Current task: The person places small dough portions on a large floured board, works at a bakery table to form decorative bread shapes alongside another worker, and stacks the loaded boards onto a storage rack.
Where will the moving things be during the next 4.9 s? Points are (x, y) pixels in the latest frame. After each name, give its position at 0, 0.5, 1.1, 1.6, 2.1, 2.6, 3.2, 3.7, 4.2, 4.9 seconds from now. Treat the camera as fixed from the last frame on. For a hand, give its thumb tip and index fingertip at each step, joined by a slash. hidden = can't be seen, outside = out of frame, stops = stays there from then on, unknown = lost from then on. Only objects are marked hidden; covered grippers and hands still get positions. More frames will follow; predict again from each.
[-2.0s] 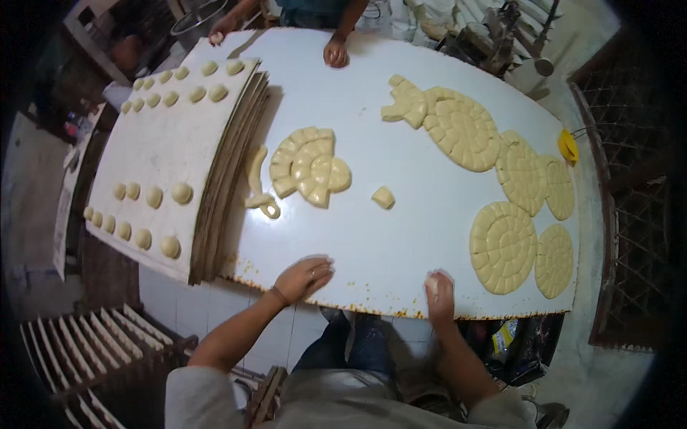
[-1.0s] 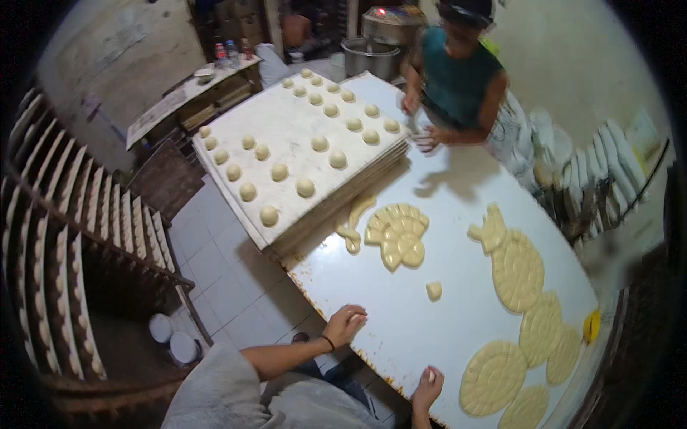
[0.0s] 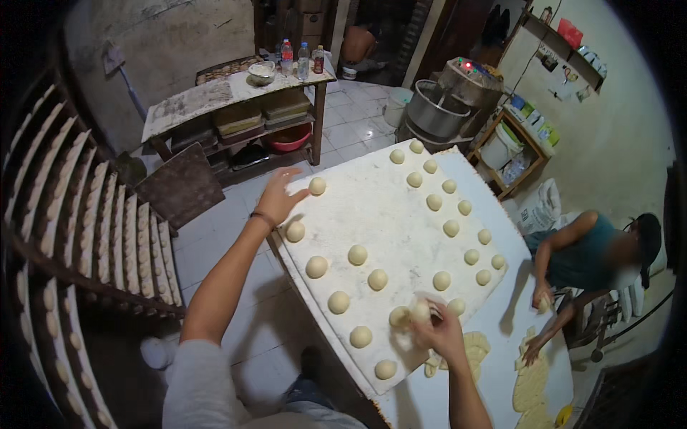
small dough ball: (421, 311) (330, 219) stops
small dough ball: hidden hidden (472, 404) outside outside outside hidden hidden hidden outside
left hand: (300, 196)/(292, 175) (237, 382)/(238, 384) (401, 417)/(397, 414) (419, 407)/(404, 406) (409, 413)/(404, 408) (428, 412)/(435, 403) (410, 427)/(416, 423) (427, 420)/(435, 416) (420, 427)/(424, 423) (423, 421)/(426, 417)
right hand: (405, 324)/(414, 301) (394, 267)/(400, 244) (457, 404)/(471, 395) outside outside outside outside outside outside outside

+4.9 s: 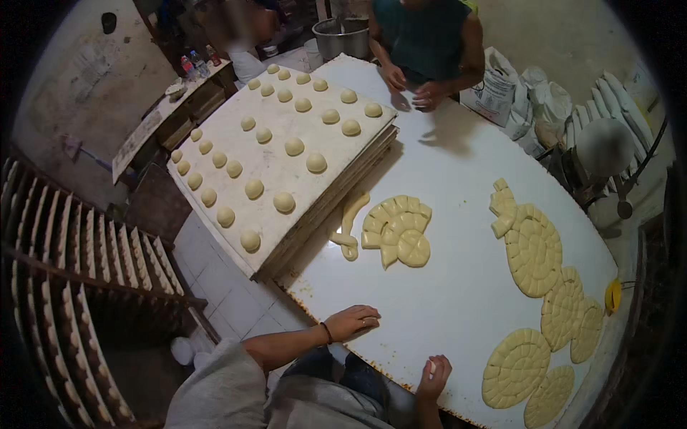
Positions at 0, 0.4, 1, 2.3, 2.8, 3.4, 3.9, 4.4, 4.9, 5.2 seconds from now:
large floured board: (279, 150) (279, 150) (279, 150) (275, 152) (274, 133) (247, 109) (187, 190) (199, 244) (199, 275) (175, 283)
small dough ball: (433, 368) (439, 362) (321, 220) (227, 107) stops
small dough ball: hidden hidden (191, 154) (223, 114) stops
left hand: (383, 322)/(385, 317) (367, 322)/(369, 319) (189, 161)/(199, 150) (209, 122)/(222, 122) (209, 112)/(221, 120) (145, 132)/(164, 133) (123, 298)/(135, 292) unknown
right hand: (432, 361)/(436, 356) (434, 357)/(435, 356) (324, 232)/(341, 214) (338, 212)/(344, 219) (345, 196)/(350, 195) (364, 108)/(363, 117) (266, 86)/(270, 99) (177, 135)/(184, 148) (143, 174)/(152, 177) (146, 174)/(155, 179)

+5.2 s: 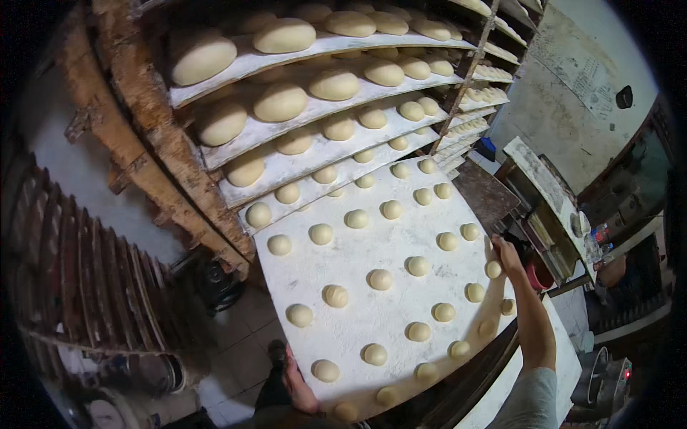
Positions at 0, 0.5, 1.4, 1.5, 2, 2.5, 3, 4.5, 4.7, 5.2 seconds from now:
large floured board: (389, 284) (397, 289) (362, 230) (369, 232) (349, 231) (338, 210) (328, 207) hidden hidden hidden
left hand: (297, 357)/(301, 346) (309, 358)/(312, 349) (258, 281)/(264, 274) (249, 291)/(256, 284) (276, 311)/(271, 303) (242, 278)/(234, 271) (234, 291)/(230, 282) (316, 389)/(316, 387) outside outside
right hand: (495, 238)/(488, 242) (500, 230)/(491, 233) (446, 166)/(439, 165) (447, 179)/(439, 180) (455, 229)/(451, 235) (421, 175)/(417, 178) (408, 168)/(402, 170) outside outside outside

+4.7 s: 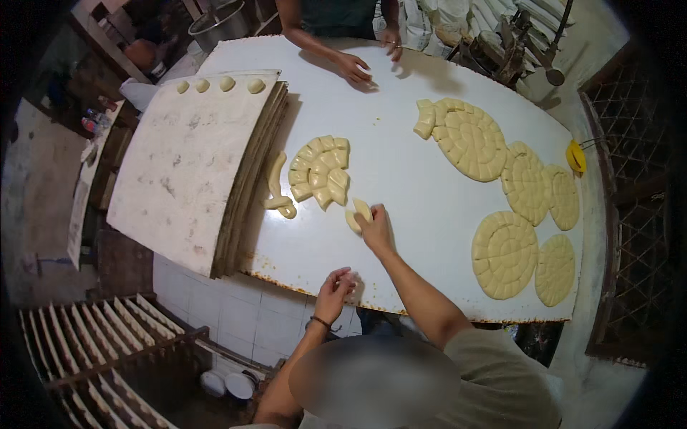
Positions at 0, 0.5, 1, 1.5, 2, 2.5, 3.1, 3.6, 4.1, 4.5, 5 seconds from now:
small dough ball: (352, 220) hidden hidden hidden hidden hidden hidden hidden (331, 269) (168, 241) (165, 245)
small dough ball: (363, 210) hidden hidden hidden hidden hidden hidden hidden (433, 284) (290, 259) (194, 252)
left hand: (346, 278)/(347, 272) (352, 252)/(355, 235) (342, 283)/(351, 275) (353, 251)/(359, 240) (340, 280)/(346, 271) (353, 248)/(357, 238) (335, 270)/(338, 263) (355, 256)/(354, 250) (334, 270)/(330, 262) (173, 246)/(163, 232) (166, 253)/(155, 234)
right hand: (353, 217)/(366, 214) (434, 247)/(438, 234) (394, 290)/(394, 279) (418, 265)/(423, 254) (405, 293)/(409, 282) (415, 262)/(420, 251) (412, 278)/(412, 270) (399, 276)/(399, 267) (427, 284)/(429, 280) (288, 268)/(288, 252) (269, 234)/(277, 213)

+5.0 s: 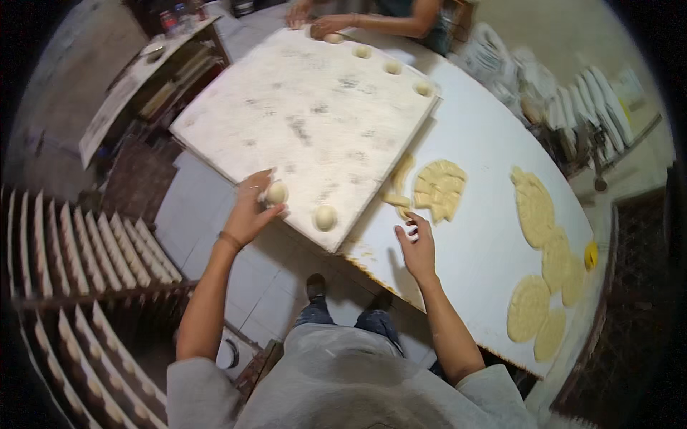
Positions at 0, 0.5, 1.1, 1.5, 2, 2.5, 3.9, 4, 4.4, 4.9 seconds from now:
small dough ball: hidden hidden (432, 272) hidden hidden hidden hidden hidden (411, 266) (211, 148)
small dough ball: hidden (443, 201) (475, 306) (475, 300) hidden hidden (483, 299) (474, 306) (489, 318) (258, 161)
left hand: (277, 203)/(270, 175) (429, 289)/(429, 292) (432, 269)/(432, 254) (441, 265)/(446, 256) (420, 292)/(427, 287) (423, 272)/(427, 267) (432, 270)/(431, 266) (435, 277)/(434, 271) (419, 269)/(416, 253) (220, 152)/(209, 139)
right hand: (394, 230)/(406, 213) (434, 199)/(449, 197) (483, 301)/(491, 294) (473, 290)/(481, 284) (452, 311)/(457, 301) (475, 304)/(484, 297) (476, 297)/(480, 291) (470, 304)/(474, 297) (488, 317)/(483, 313) (259, 173)/(261, 151)

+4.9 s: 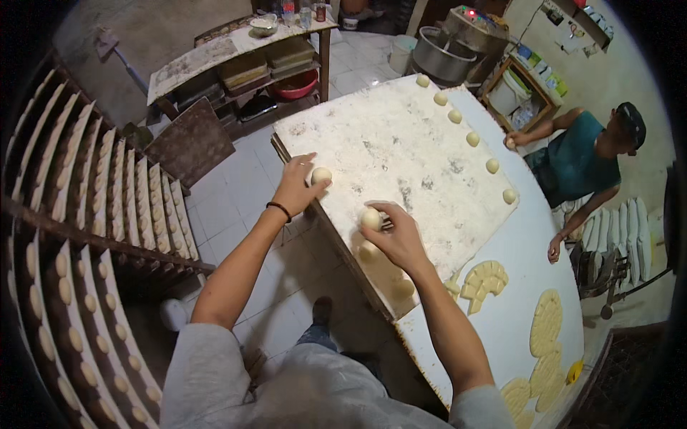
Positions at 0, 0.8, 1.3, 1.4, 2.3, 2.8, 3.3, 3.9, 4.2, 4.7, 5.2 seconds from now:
small dough ball: (371, 219) (350, 217) stops
small dough ball: hidden hidden (445, 358) (436, 360) hidden hidden hidden hidden hidden hidden (443, 335)
small dough ball: hidden hidden (454, 354) (459, 380) hidden hidden hidden (465, 394) (462, 398) (470, 378) (468, 392)
left hand: (324, 182)/(315, 162) (302, 343)/(299, 341) (447, 360)/(445, 350) (436, 364)/(438, 355) (447, 355)/(453, 350) (435, 364)/(443, 361) (451, 356)/(455, 352) (445, 356)/(449, 352) (442, 359)/(445, 356) (451, 354)/(454, 348) (445, 341)/(445, 324)
right hand: (368, 231)/(375, 209) (479, 312)/(478, 310) (452, 357)/(457, 351) (455, 380)/(462, 375) (466, 388)/(475, 383) (451, 393)/(458, 388) (464, 384)/(472, 379) (461, 390)/(469, 384) (458, 392)/(465, 386) (466, 380)/(472, 375) (469, 390)/(464, 390)

